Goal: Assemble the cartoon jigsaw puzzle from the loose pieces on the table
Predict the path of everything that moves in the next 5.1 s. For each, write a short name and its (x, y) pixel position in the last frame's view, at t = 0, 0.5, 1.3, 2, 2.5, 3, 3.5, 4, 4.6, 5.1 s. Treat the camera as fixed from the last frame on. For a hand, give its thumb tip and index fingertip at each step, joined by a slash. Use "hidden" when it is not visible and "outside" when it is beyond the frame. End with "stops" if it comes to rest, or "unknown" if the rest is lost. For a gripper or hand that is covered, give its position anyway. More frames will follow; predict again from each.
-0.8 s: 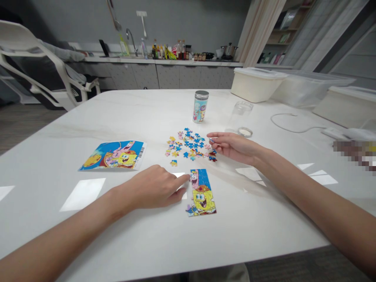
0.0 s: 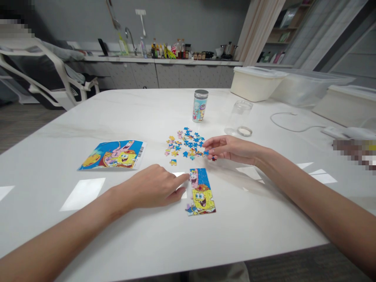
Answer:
blue jigsaw piece: (206, 153) (208, 151) (206, 148) (207, 150) (211, 153) (214, 151) (210, 147) stops
left hand: (181, 187)/(184, 181) (182, 188)/(185, 180) (182, 187)/(184, 181) (181, 188)/(184, 180) (172, 167)/(172, 160) (170, 166)/(166, 163) stops
right hand: (210, 153)/(204, 149) (207, 148)/(206, 146) (208, 148)/(206, 145) (209, 152)/(204, 148) (212, 155)/(208, 153) (217, 155)/(212, 151) (209, 153)/(206, 147) (208, 152)/(205, 149) (208, 151)/(203, 147) (206, 149)/(208, 147)

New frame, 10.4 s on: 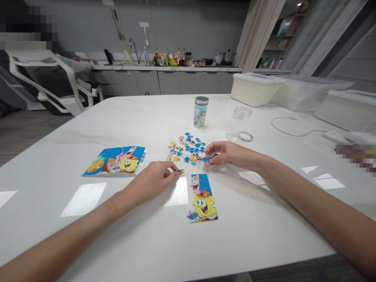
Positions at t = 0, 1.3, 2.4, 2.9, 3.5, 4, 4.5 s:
blue jigsaw piece: (206, 160) (209, 167) (192, 173) (191, 171) (185, 174) (185, 172) (183, 171)
left hand: (178, 172)/(177, 176) (172, 168)/(174, 167) (187, 176)/(182, 166) (181, 175)/(182, 176) (181, 178)/(174, 181) (181, 177)/(179, 171) (179, 175)/(179, 167)
right hand: (210, 163)/(207, 154) (208, 165)/(205, 159) (192, 173)/(191, 162) (193, 166)/(194, 161) (200, 154)/(201, 153) (201, 154)/(200, 153) (198, 166)/(193, 166)

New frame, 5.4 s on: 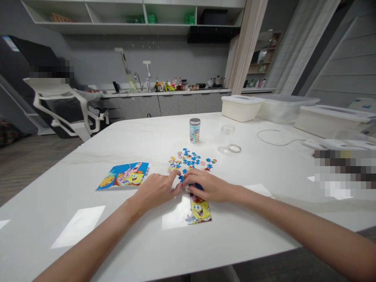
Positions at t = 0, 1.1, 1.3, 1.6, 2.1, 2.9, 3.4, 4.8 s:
blue jigsaw piece: (182, 179) (211, 150) (212, 152) (211, 154) hidden hidden hidden hidden
left hand: (179, 183)/(177, 174) (182, 185)/(173, 189) (183, 185)/(172, 191) (183, 186)/(172, 192) stops
right hand: (190, 188)/(184, 190) (214, 153)/(211, 151) (214, 156)/(211, 152) (214, 155)/(211, 154) (203, 162)/(197, 161) (199, 167)/(197, 168) (200, 166)/(195, 164) (205, 163)/(197, 163)

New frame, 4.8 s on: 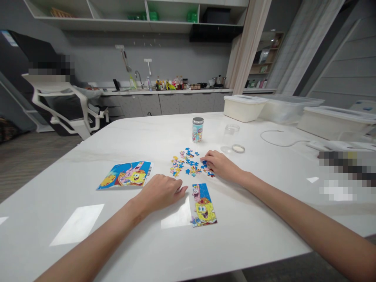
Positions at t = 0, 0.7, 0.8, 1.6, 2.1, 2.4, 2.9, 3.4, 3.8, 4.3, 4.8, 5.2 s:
blue jigsaw edge piece: (204, 163) (206, 164) (209, 163) (192, 181) (191, 187) stops
left hand: (186, 185)/(173, 193) (185, 185)/(173, 193) (185, 185)/(173, 192) (189, 186)/(188, 178) (188, 190)/(186, 184) (190, 192)/(187, 188) (188, 190)/(189, 193) (187, 191)/(188, 194) (186, 190)/(187, 192) (187, 190)/(186, 189) (186, 195)/(187, 193) (186, 196)/(186, 192)
right hand: (208, 162)/(200, 162) (210, 164)/(208, 163) (211, 164)/(209, 163) (193, 183)/(194, 180) (203, 188)/(201, 193) (202, 190)/(213, 198) (202, 191)/(217, 197) (201, 192)/(216, 199) (203, 191)/(218, 197) (201, 181)/(206, 188) (211, 170)/(214, 178) (210, 165)/(215, 177)

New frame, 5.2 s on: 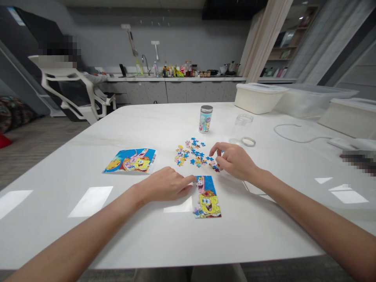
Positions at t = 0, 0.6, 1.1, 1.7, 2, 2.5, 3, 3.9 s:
right hand: (217, 157)/(221, 170) (224, 156)/(219, 162) (217, 163)/(216, 164) (218, 166)/(210, 165) (224, 165)/(209, 164) (220, 161)/(208, 160) (221, 167)/(209, 167) (226, 170)/(215, 170)

